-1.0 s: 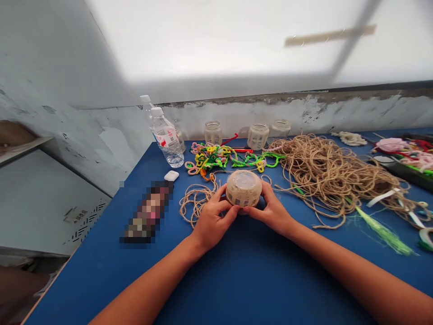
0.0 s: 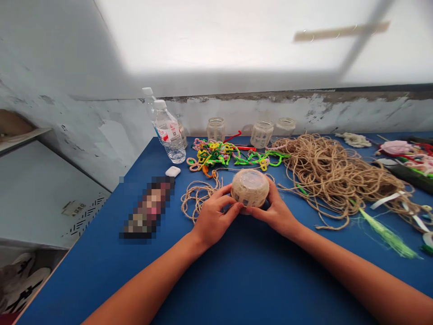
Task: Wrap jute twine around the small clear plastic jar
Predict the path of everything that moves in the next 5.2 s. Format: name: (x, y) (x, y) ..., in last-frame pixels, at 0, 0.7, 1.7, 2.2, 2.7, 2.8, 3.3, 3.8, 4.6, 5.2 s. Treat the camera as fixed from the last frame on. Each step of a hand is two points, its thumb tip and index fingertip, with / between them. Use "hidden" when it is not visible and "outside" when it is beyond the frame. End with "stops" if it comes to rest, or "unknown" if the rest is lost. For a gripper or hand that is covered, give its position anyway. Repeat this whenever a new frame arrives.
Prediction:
left hand: (240, 204)/(242, 208) (240, 204)/(241, 210) (242, 206)/(239, 212) (239, 204)/(238, 210) (241, 205)/(238, 210) (241, 206)/(238, 212) (242, 208)/(239, 214) (242, 204)/(240, 211) (241, 203)/(235, 209) (241, 205)/(234, 213)

